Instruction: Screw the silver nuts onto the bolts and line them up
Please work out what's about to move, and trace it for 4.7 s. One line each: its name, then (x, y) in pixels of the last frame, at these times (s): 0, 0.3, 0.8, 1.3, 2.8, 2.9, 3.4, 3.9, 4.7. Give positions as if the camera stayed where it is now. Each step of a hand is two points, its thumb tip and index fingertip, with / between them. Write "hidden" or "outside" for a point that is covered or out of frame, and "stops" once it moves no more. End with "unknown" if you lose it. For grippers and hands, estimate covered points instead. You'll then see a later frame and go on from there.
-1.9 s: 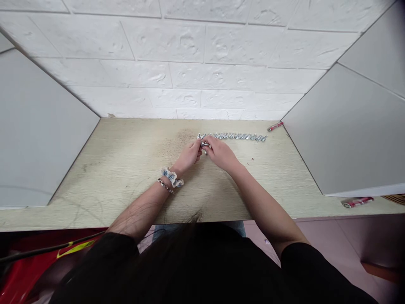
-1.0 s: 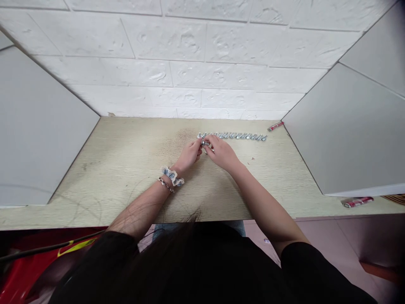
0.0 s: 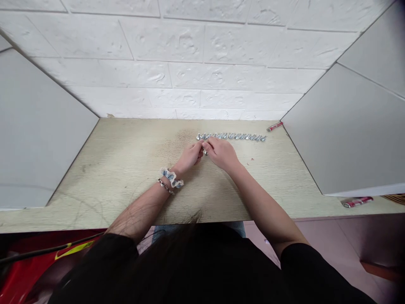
silver bolt with nut: (203, 147) (203, 145) (204, 146) (203, 147) (204, 146) (204, 146) (200, 146) (200, 162) (200, 165)
left hand: (204, 139)/(199, 151) (202, 139)/(198, 151) (204, 141)/(200, 151) (203, 142)/(199, 152) (203, 140)/(197, 151) (203, 140)/(197, 151) (195, 133)/(191, 147) (192, 133)/(190, 147) (187, 132)/(188, 147)
right hand: (204, 143)/(206, 149) (204, 149)/(201, 146) (205, 143)/(204, 149) (203, 144)/(204, 151) (204, 149)/(202, 149) (204, 149)/(203, 150) (200, 148)/(204, 156) (198, 164)/(203, 170) (205, 152)/(203, 149)

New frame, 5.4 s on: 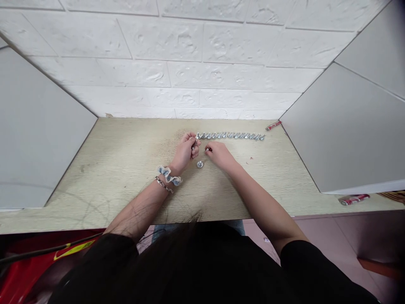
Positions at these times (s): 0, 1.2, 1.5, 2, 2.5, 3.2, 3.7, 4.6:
silver bolt: (194, 144) (202, 141) (203, 140) (205, 141) (205, 139) (193, 149) (200, 144) (195, 152)
silver nut: (208, 149) (203, 143) (204, 142) (206, 142) (207, 139) hidden hidden hidden
left hand: (197, 139)/(195, 137) (205, 136)/(204, 144) (206, 136)/(205, 144) (206, 136)/(207, 143) (206, 138)/(207, 141) (197, 136)/(198, 140) (201, 138)/(201, 142) (196, 135)/(197, 140)
right hand: (207, 151)/(205, 152) (201, 145)/(204, 153) (201, 144)/(204, 151) (200, 143)/(200, 150) (201, 143)/(200, 145) (196, 154)/(194, 151) (196, 155)/(195, 157) (194, 158)/(193, 156)

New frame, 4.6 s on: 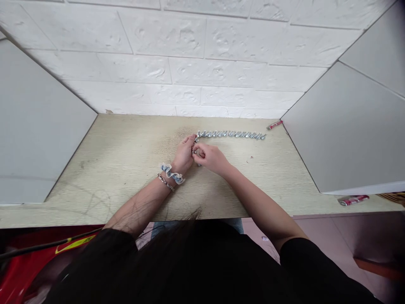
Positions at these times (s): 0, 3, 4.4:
left hand: (196, 133)/(197, 138) (209, 140)/(206, 149) (205, 144)/(205, 152)
right hand: (195, 156)/(193, 153) (222, 119)/(220, 108) (204, 142)/(203, 130)

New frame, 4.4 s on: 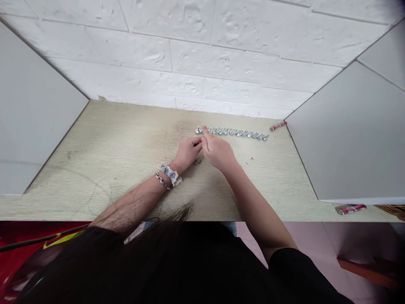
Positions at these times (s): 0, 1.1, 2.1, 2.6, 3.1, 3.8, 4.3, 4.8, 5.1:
left hand: (204, 141)/(203, 150) (208, 145)/(210, 137) (200, 133)/(196, 145) (202, 142)/(200, 150) (206, 143)/(205, 153) (199, 139)/(198, 147) stops
right hand: (202, 139)/(202, 127) (206, 137)/(203, 133) (201, 140)/(196, 135) (198, 141)/(203, 145) (199, 140)/(199, 131) (200, 140)/(200, 141) (204, 144)/(195, 140) (204, 144)/(199, 138) (206, 139)/(210, 152)

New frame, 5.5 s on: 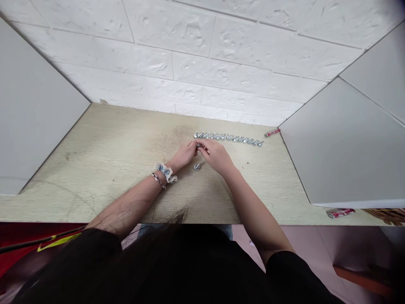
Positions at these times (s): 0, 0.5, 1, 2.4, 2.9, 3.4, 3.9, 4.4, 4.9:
right hand: (200, 148)/(194, 144) (198, 148)/(199, 143) (198, 147)/(194, 143) (196, 151)/(195, 143) (198, 149)/(198, 144) (199, 146)/(195, 144) (199, 147)/(195, 143) (195, 154)/(192, 143) (200, 146)/(200, 134)

